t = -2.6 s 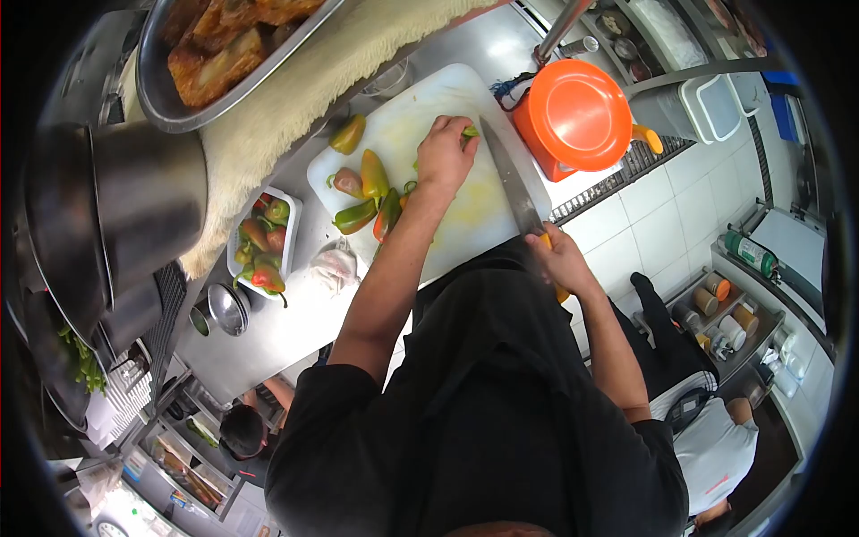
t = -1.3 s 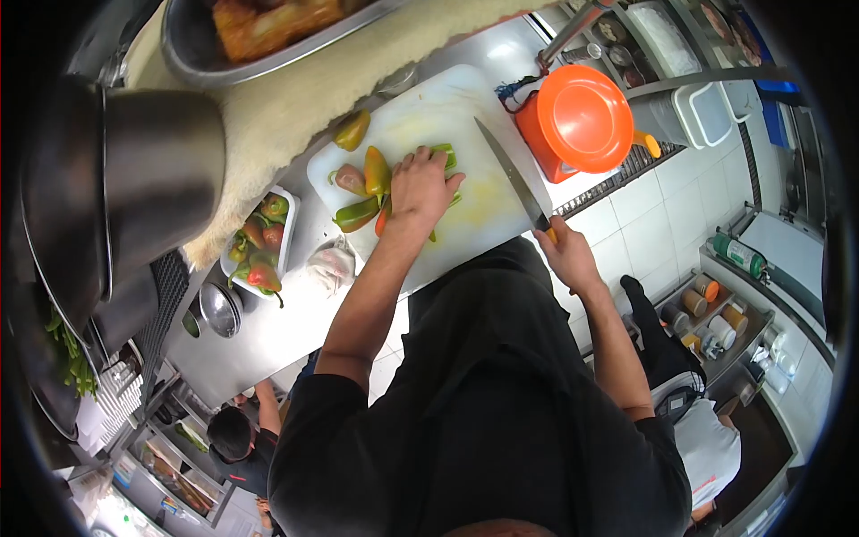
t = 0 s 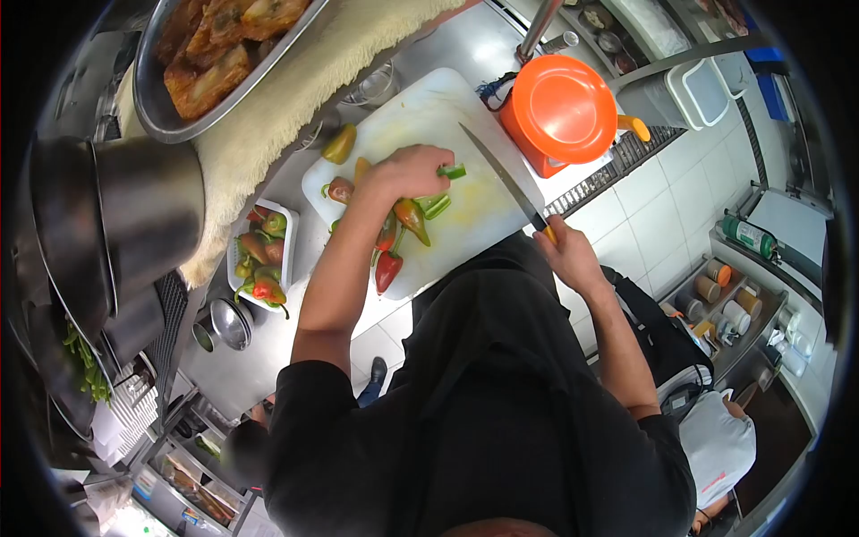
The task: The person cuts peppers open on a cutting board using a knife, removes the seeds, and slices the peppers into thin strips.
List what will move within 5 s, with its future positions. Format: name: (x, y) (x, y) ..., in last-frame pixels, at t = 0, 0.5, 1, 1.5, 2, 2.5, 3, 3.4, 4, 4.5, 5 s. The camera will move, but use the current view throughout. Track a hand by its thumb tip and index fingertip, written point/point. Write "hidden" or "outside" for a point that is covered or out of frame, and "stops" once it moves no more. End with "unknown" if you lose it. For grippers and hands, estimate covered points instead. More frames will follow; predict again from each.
chef's knife with yellow handle: (518, 195) (519, 202) (517, 199) (511, 193) (511, 190) (502, 177) (497, 174) (498, 178) stops
green pepper piece: (452, 172) (461, 138) (467, 144) (468, 145) (465, 147) stops
left hand: (440, 179)/(445, 167) (461, 150)/(452, 132) (460, 153)/(457, 135) (464, 153)/(460, 134) (460, 153)/(459, 136) (462, 152)/(458, 137) (461, 153)/(456, 140) (461, 153)/(455, 140) (456, 160)/(451, 142) stops
right hand: (536, 235)/(550, 231) (537, 242)/(549, 238) (534, 239)/(547, 231) (532, 240)/(546, 237) (530, 233)/(545, 229) (522, 220)/(536, 213) (520, 216)/(534, 210) stops

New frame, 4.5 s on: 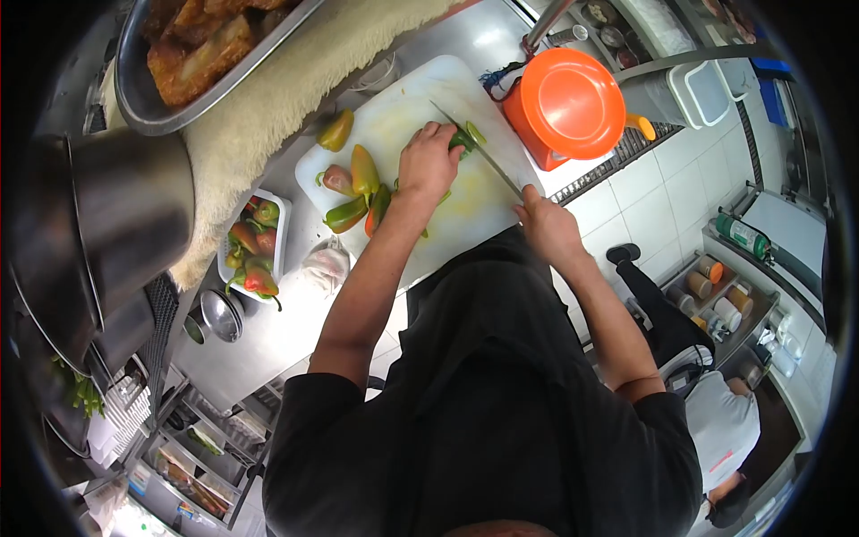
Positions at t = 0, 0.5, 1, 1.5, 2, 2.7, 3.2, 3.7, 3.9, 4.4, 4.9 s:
chef's knife with yellow handle: (495, 168) (494, 170) (497, 173) (492, 173) (488, 174) (490, 180) (489, 180) (488, 180) (495, 190) stops
left hand: (459, 150)/(452, 133) (458, 150)/(451, 135) (460, 150)/(452, 138) (455, 153)/(451, 141) (453, 153)/(447, 141) (449, 151)/(445, 141) (449, 149)/(445, 141) (444, 150)/(444, 143) (443, 150)/(445, 144) (444, 152)/(443, 147) (441, 152)/(442, 154)
right hand: (516, 210)/(531, 203) (517, 212)/(532, 207) (520, 216)/(534, 212) (513, 215)/(529, 211) (508, 217)/(523, 211) (513, 225)/(529, 217) (513, 225)/(528, 220) (511, 223)/(527, 219) (516, 234)/(531, 229) stops

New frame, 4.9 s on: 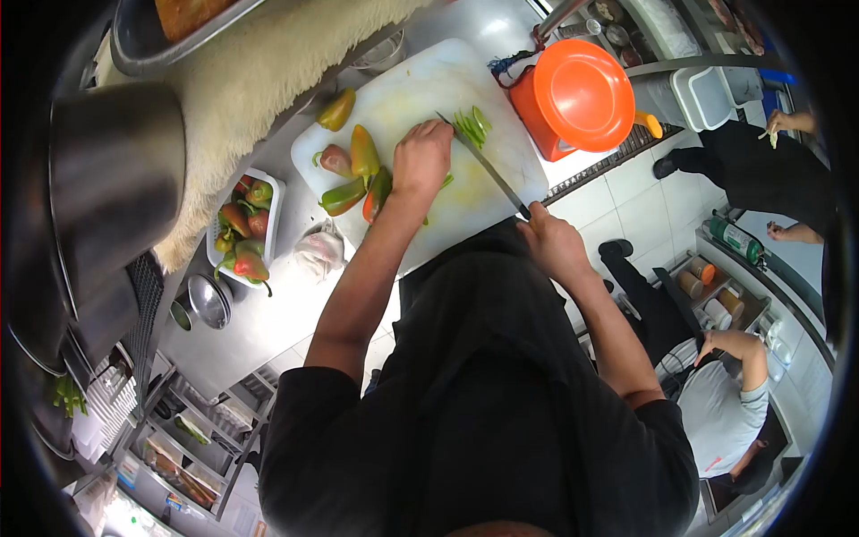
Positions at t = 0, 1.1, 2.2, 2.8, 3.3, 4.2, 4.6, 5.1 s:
chef's knife with yellow handle: (501, 183) (521, 173) (526, 180) (507, 197) (481, 141) (523, 165) (522, 211) (506, 205)
green pepper piece: (470, 129) (475, 124) (474, 126) (459, 130) (397, 55) (375, 45) stops
left hand: (445, 137)/(446, 138) (488, 179)/(490, 148) (479, 143)/(459, 101) (474, 139)/(462, 114) (417, 58)/(397, 35) (448, 139)/(454, 132) (450, 142)/(444, 139) (441, 128)/(435, 124)
right hand: (521, 225)/(536, 221) (542, 218)/(556, 197) (543, 218)/(548, 230) (519, 222)/(528, 230) (490, 163)/(506, 171) (531, 198)/(540, 209) (537, 241)/(542, 251) (520, 229)/(528, 240)

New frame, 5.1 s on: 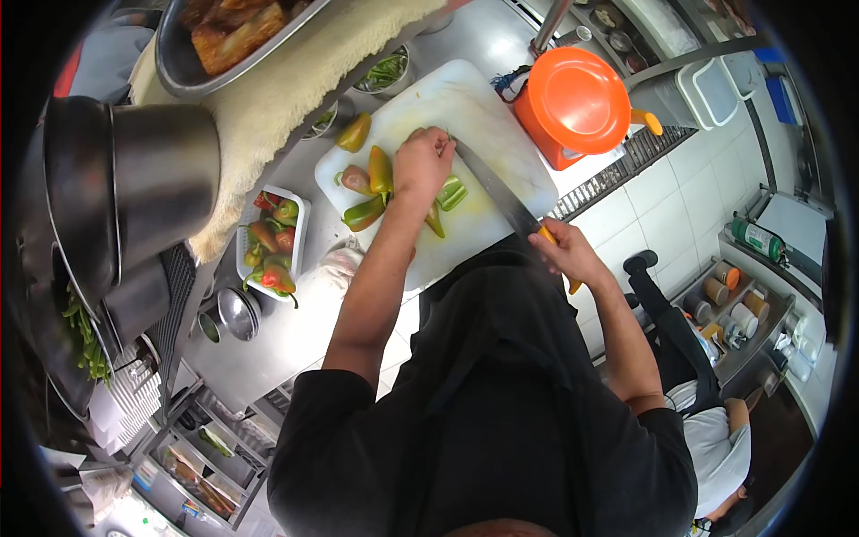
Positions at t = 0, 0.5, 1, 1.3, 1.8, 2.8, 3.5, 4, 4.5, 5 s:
chef's knife with yellow handle: (517, 213) (495, 167) (516, 201) (525, 191) (525, 194) (521, 189) (520, 184) (521, 194) (511, 182) (506, 178)
green pepper piece: (451, 192) (451, 192) (453, 184) (456, 152) (455, 126) (487, 193) (471, 154) stops
left hand: (451, 144)/(445, 141) (366, 83)/(363, 75) (446, 181)/(441, 172) (451, 154)/(447, 141) (455, 134)/(446, 111) (489, 213)/(493, 177) (469, 161)/(467, 145) stops
right hand: (531, 237)/(540, 247) (506, 195)/(520, 206) (524, 233)/(533, 244) (535, 221)/(545, 229) (535, 226)/(545, 225) (530, 224)/(542, 215) (538, 226)/(552, 221) (541, 238)/(556, 234) (529, 223)/(543, 219) (523, 222)/(537, 217)

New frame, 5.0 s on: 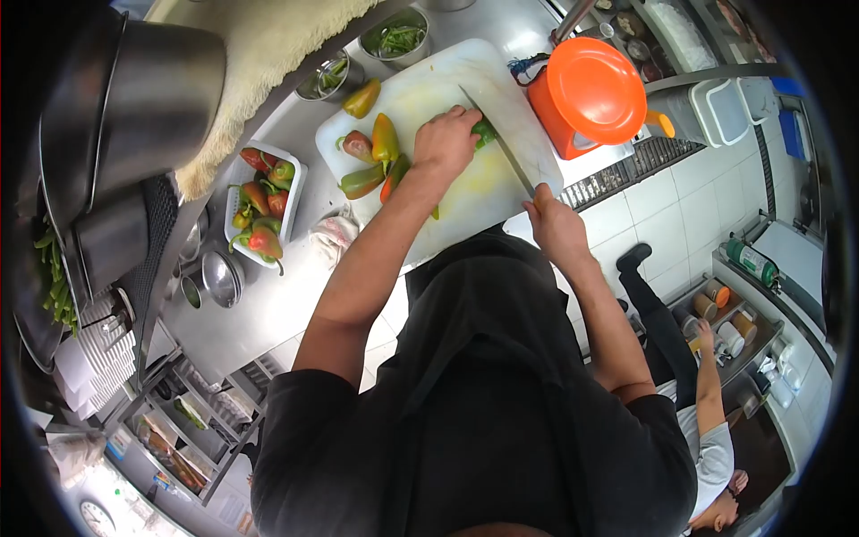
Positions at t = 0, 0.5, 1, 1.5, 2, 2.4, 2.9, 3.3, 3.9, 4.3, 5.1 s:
chef's knife with yellow handle: (513, 160) (513, 162) (517, 173) (517, 178) (514, 178) (513, 177) (509, 177) (509, 178) (501, 170) (510, 184) (506, 179)
left hand: (474, 137)/(474, 121) (474, 138)/(473, 123) (474, 139)/(471, 126) (470, 145)/(470, 129) (469, 145)/(470, 127) (469, 145)/(469, 128) (470, 145)/(468, 128) (470, 146)/(466, 130) (468, 146)/(463, 133) (463, 146)/(460, 134) (458, 146)/(452, 135)
right hand: (526, 206)/(540, 202) (529, 208)/(544, 205) (533, 219)/(549, 217) (533, 223)/(548, 221) (531, 225)/(546, 224) (528, 222)/(543, 221) (525, 222)/(540, 219) (526, 222)/(541, 221) (519, 216)/(535, 215) (530, 229)/(546, 227) (528, 221)/(542, 218)

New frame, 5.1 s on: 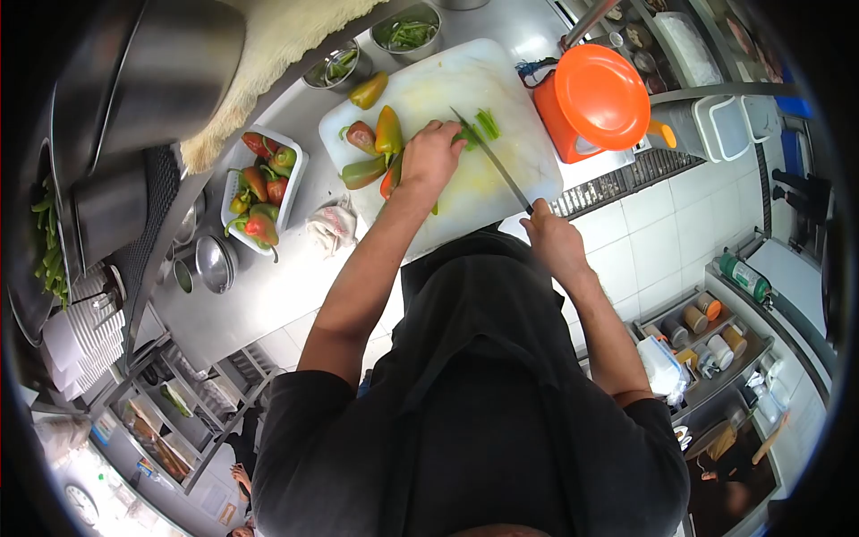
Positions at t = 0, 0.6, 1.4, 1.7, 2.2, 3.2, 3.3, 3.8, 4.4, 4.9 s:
chef's knife with yellow handle: (507, 179) (499, 173) (507, 186) (496, 171) (493, 175) (491, 174) (496, 174) (520, 178) (510, 182) (523, 192)
left hand: (461, 143)/(456, 132) (459, 142)/(456, 130) (460, 144)/(454, 134) (458, 144)/(453, 134) (455, 145)/(453, 137) (453, 144)/(453, 139) (453, 142)/(453, 138) (473, 156)/(476, 139) (477, 153)/(472, 132) (490, 135)/(454, 132)
right hand: (527, 221)/(540, 219) (517, 217)/(532, 213) (524, 231)/(540, 226) (514, 215)/(530, 210) (509, 219)/(524, 215) (507, 215)/(523, 210) (513, 217)/(529, 211) (541, 225)/(556, 209) (530, 228)/(543, 211) (536, 227)/(549, 232)

